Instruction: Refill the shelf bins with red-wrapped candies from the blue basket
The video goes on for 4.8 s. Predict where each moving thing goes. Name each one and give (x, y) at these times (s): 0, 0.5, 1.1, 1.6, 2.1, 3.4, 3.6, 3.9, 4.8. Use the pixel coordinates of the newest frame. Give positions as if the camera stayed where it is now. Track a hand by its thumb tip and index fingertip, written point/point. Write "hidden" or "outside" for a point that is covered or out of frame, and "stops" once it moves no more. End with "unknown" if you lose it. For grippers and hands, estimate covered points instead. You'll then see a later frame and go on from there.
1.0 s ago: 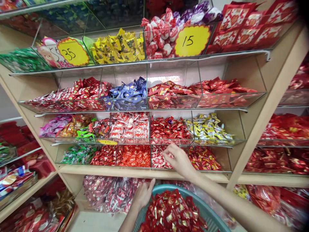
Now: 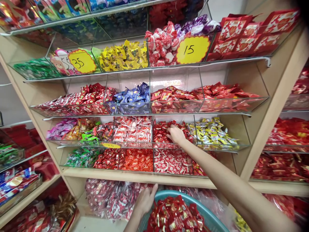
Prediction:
blue plastic basket of red candies: (180, 215) (180, 218) outside outside outside (179, 216) (179, 217) (180, 223) outside
red-wrapped candy: hidden hidden hidden hidden (165, 204) (172, 131) (172, 131) hidden hidden
right hand: (167, 134)/(167, 134) (170, 128)/(169, 130) (171, 186)/(170, 191) (167, 201)/(164, 207) (168, 203)/(166, 210) (174, 132)/(173, 133) (173, 131)/(173, 132) (174, 131)/(173, 133) (174, 207)/(175, 213)

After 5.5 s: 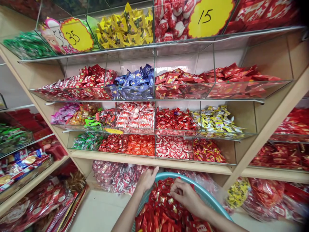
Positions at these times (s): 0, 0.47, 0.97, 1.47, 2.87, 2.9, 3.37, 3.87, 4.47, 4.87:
blue plastic basket of red candies: (175, 208) (175, 207) (176, 205) (179, 202) (176, 191) (175, 191) (176, 193) (176, 192) (176, 193) (178, 203)
red-wrapped candy: hidden hidden hidden (161, 194) (160, 124) (159, 124) (159, 126) (158, 126) hidden hidden
right hand: (172, 191)/(173, 197) (173, 189)/(174, 193) (176, 193)/(172, 189) (165, 210)/(158, 199) (160, 124)/(161, 126) (160, 124)/(161, 126) (160, 126)/(159, 127) (157, 128)/(159, 129) (159, 131)/(161, 129) (160, 123)/(164, 125)

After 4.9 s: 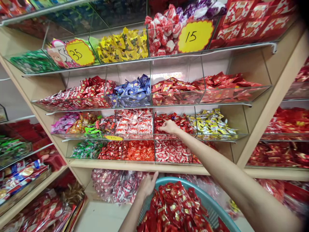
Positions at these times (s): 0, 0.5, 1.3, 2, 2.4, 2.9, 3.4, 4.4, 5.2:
blue plastic basket of red candies: (181, 209) (180, 214) (181, 201) (178, 198) (179, 199) (180, 199) (180, 205) (182, 209) (180, 200)
red-wrapped candy: hidden (172, 181) (175, 146) (173, 128) (174, 127) (176, 124) hidden hidden hidden
red-wrapped candy: hidden hidden hidden hidden hidden hidden hidden (200, 193) (185, 128)
right hand: (158, 129)/(163, 130) (172, 183)/(175, 181) (176, 150)/(175, 149) (175, 135)/(175, 134) (176, 134)/(175, 132) (178, 127)/(177, 128) (177, 142)/(178, 147) (200, 194)/(202, 198) (185, 131)/(185, 132)

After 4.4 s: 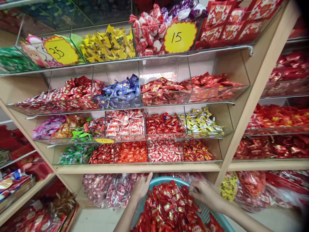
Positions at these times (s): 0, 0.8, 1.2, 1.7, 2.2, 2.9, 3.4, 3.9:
blue plastic basket of red candies: (175, 208) (173, 199) (172, 197) (173, 199) (174, 205) (174, 207) (172, 200) (173, 198)
red-wrapped candy: (191, 190) (175, 128) (172, 127) (173, 126) hidden hidden hidden hidden
right hand: (191, 192)/(194, 195) (176, 130)/(175, 132) (173, 131)/(173, 132) (173, 129)/(173, 130) (180, 136)/(182, 140) (189, 187)/(191, 192) (186, 180)/(188, 185) (185, 170)/(188, 176)

